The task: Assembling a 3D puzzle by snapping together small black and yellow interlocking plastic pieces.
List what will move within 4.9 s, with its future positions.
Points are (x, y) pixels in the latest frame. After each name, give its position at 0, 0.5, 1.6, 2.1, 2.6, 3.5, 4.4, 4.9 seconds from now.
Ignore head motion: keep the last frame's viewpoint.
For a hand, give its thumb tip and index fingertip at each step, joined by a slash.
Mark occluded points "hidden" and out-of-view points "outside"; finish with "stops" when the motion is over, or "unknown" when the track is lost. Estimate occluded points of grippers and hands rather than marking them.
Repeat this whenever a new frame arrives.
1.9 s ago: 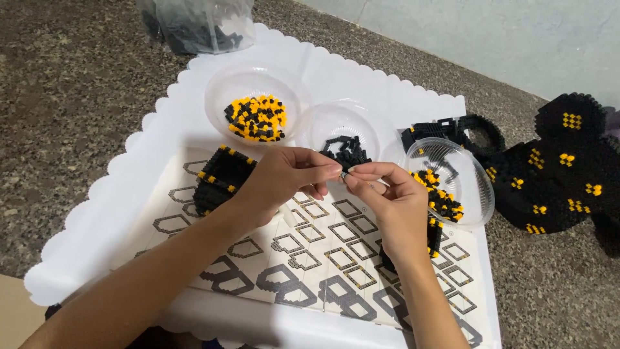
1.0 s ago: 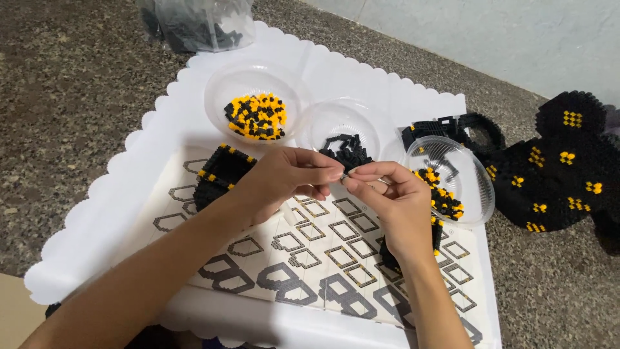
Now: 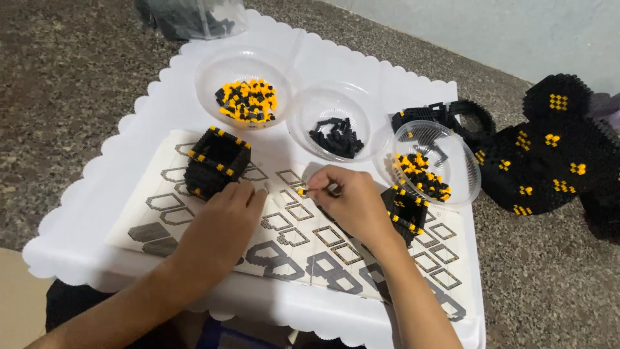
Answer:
small white plastic hammer: (268, 199) (302, 174) (303, 185) (306, 187) (312, 178) (306, 191) (307, 186) (289, 182)
left hand: (256, 213)/(258, 203) (283, 184)/(294, 175) (283, 188)/(292, 187) (286, 193)/(293, 193) (289, 192)/(299, 187) (291, 198)/(292, 193) (284, 194)/(296, 189) (273, 194)/(282, 185)

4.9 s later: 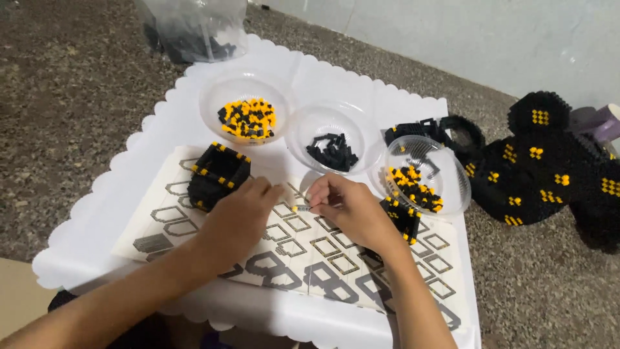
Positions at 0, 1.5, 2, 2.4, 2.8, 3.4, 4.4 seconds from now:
black and yellow brick strip: (303, 208) (320, 174) (321, 176) (327, 175) (328, 179) (320, 165) (322, 177)
left hand: (272, 206)/(280, 198) (316, 175)/(320, 169) (316, 177)/(320, 170) (315, 179)/(318, 171) (319, 181)/(322, 171) (309, 170)/(316, 159) (317, 181)/(319, 174)
right hand: (316, 212)/(309, 203) (344, 173)/(335, 164) (338, 183)/(332, 167) (343, 181)/(341, 165) (345, 183)/(337, 167) (334, 182)/(331, 166) (421, 184)/(411, 171)

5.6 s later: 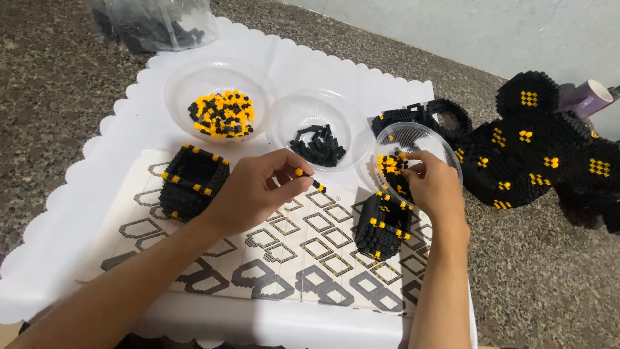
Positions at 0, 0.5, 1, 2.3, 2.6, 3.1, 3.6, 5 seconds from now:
black and yellow brick strip: (311, 180) (311, 181) (311, 179) (304, 173) (304, 181) (316, 177) (326, 171) (374, 148)
tiny black brick: hidden (398, 172) (386, 141) (327, 170) (310, 181) (312, 176) (306, 167) (302, 164)
left hand: (306, 184)/(309, 175) (306, 183)/(308, 178) (305, 181)/(310, 172) (292, 165)/(299, 175) (314, 190)/(322, 178) (307, 180)/(306, 173) (306, 174)/(306, 170) (298, 171)/(298, 163)
right hand: (408, 175)/(406, 159) (404, 178)/(402, 171) (384, 151)/(387, 136) (331, 181)/(336, 158) (317, 187)/(322, 162) (322, 181)/(331, 156) (318, 180)/(325, 144) (366, 150)/(373, 139)

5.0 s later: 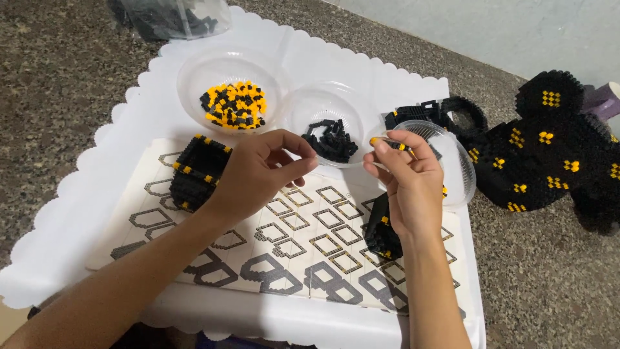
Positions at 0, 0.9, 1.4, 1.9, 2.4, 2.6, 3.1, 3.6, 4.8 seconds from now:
black and yellow brick strip: (389, 144) (342, 164) (341, 165) (339, 166) (339, 166) stops
right hand: (382, 146)/(388, 135) (341, 168)/(333, 158) (341, 172)/(335, 160) (340, 172)/(334, 160) (338, 173)/(333, 160) (337, 173)/(332, 160) (336, 172)/(331, 162) (332, 178)/(329, 158) (331, 176)/(335, 160)

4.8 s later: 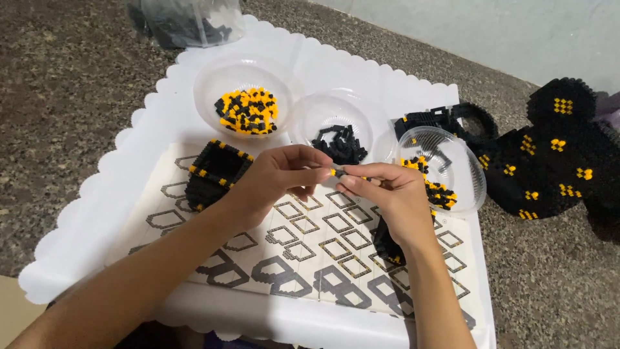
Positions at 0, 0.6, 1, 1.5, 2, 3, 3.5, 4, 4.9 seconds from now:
black and yellow brick strip: (348, 175) (348, 176) (347, 177) (348, 177) (331, 193) (320, 207) stops
small white plastic hammer: hidden hidden hidden hidden hidden (310, 195) (309, 196) (314, 181) (316, 187)
tiny black brick: (329, 171) (329, 171) (327, 172) (327, 173) (312, 190) hidden hidden hidden hidden
left hand: (325, 175)/(328, 165) (324, 175)/(325, 165) (324, 175)/(323, 165) (324, 174)/(313, 167) (282, 202)/(289, 193) (294, 207)/(301, 201) (284, 206)/(290, 207) (291, 202)/(299, 193) (283, 205)/(307, 188)
right hand: (342, 182)/(346, 165) (341, 185)/(344, 167) (340, 185)/(344, 168) (341, 187)/(344, 170) (333, 201)/(327, 191) (335, 208)/(326, 195) stops

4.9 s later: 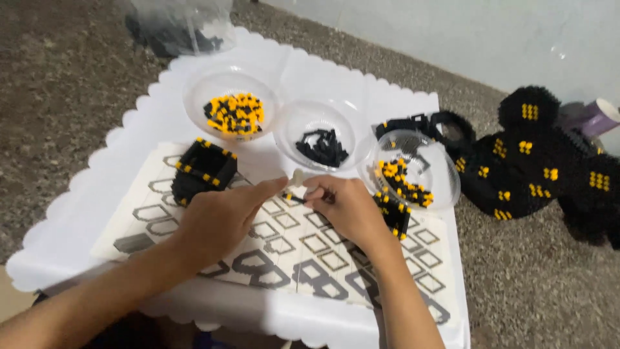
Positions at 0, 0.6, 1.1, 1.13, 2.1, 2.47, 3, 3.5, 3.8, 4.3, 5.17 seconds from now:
black and yellow brick strip: (298, 200) (300, 200) (301, 200) (301, 198) (318, 159) (327, 159) (307, 171) (308, 172) (302, 168) (299, 175) (311, 176)
tiny black brick: hidden hidden hidden hidden hidden hidden hidden (406, 173) (403, 152) (358, 148) (330, 159)
left hand: (261, 196)/(284, 180) (261, 199)/(284, 181) (263, 198)/(279, 182) (262, 199)/(275, 187) (313, 166)/(324, 142) (322, 162)/(325, 152) (308, 160)/(322, 157) (309, 159)/(322, 154) (305, 157)/(320, 148) (307, 153)/(323, 151) (315, 165)/(322, 152)
right hand: (311, 204)/(303, 188) (311, 206)/(304, 186) (312, 202)/(305, 184) (312, 203)/(304, 185) (326, 173)/(336, 158) (344, 172)/(352, 152) (411, 168)/(412, 158) (408, 180)/(409, 166) (410, 157)/(409, 153) (360, 153)/(360, 142) (343, 166)/(342, 155)

